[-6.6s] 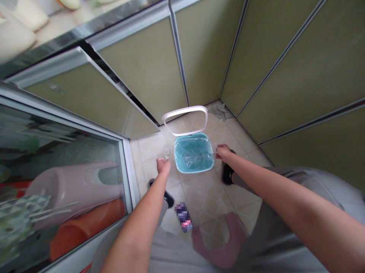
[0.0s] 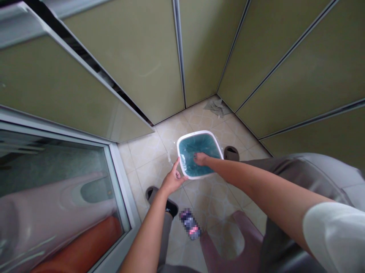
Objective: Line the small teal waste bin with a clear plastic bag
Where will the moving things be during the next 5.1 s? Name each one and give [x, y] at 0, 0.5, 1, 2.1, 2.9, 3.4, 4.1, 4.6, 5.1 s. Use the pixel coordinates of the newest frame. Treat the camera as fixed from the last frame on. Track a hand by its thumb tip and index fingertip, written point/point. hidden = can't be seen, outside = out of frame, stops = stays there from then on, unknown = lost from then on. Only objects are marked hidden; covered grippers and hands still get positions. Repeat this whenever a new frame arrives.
clear plastic bag: [198, 154] [199, 155] [200, 155] [205, 168] [205, 168] [205, 168] [197, 164] stops
white hinged bin rim: [200, 155] [200, 155] [200, 155] [200, 155] [200, 155] [200, 155] [195, 154] [194, 156] [181, 132]
left hand: [187, 177]/[176, 159] [187, 178]/[177, 160] [188, 178]/[177, 160] [196, 198]/[189, 182] [186, 139]/[91, 68] [178, 186]/[173, 174] [183, 187]/[178, 176] [176, 190]/[171, 178] [183, 193]/[180, 182]

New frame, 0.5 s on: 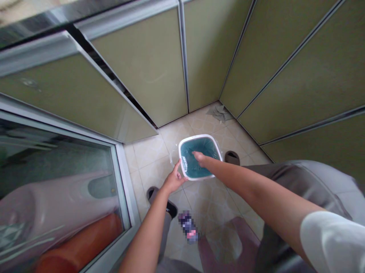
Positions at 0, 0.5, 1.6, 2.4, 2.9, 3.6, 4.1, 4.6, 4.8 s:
clear plastic bag: [200, 156] [201, 157] [204, 168] [204, 168] [204, 168] [197, 164] [195, 164] stops
white hinged bin rim: [200, 157] [200, 157] [200, 157] [200, 157] [200, 157] [196, 156] [195, 157] [183, 133] [178, 128]
left hand: [187, 178]/[179, 160] [188, 178]/[179, 160] [194, 196]/[189, 181] [184, 136]/[119, 83] [178, 182]/[174, 172] [182, 185]/[179, 175] [176, 188]/[172, 177] [182, 191]/[180, 181] [182, 185]/[179, 176]

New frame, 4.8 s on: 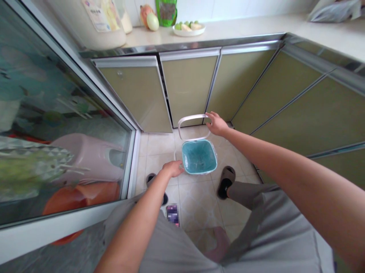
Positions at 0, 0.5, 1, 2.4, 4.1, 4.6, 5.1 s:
clear plastic bag: [198, 157] [199, 156] [198, 157] outside [199, 189] [196, 187] [195, 190]
left hand: [184, 170]/[183, 165] [178, 157]/[178, 157] unknown

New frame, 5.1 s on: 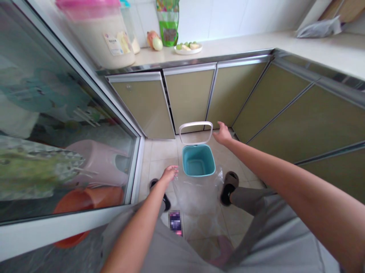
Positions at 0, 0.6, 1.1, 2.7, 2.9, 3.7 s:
white hinged bin rim: [196, 133] [198, 155] [202, 161] stops
left hand: [177, 171]/[178, 167] [180, 172]/[180, 168] [179, 172]/[180, 168] [123, 155]/[154, 171] unknown
right hand: [214, 135]/[217, 124] [213, 165]/[211, 155] unknown

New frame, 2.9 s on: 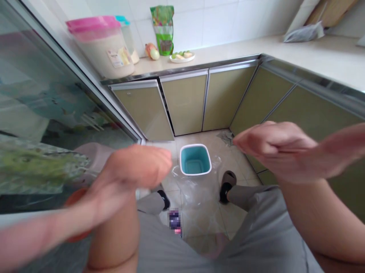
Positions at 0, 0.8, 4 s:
left hand: [87, 159]/[134, 164] [175, 138]/[175, 143] [182, 170]/[177, 167]
right hand: [320, 92]/[261, 136] [218, 134]/[218, 146] [214, 166]/[217, 167]

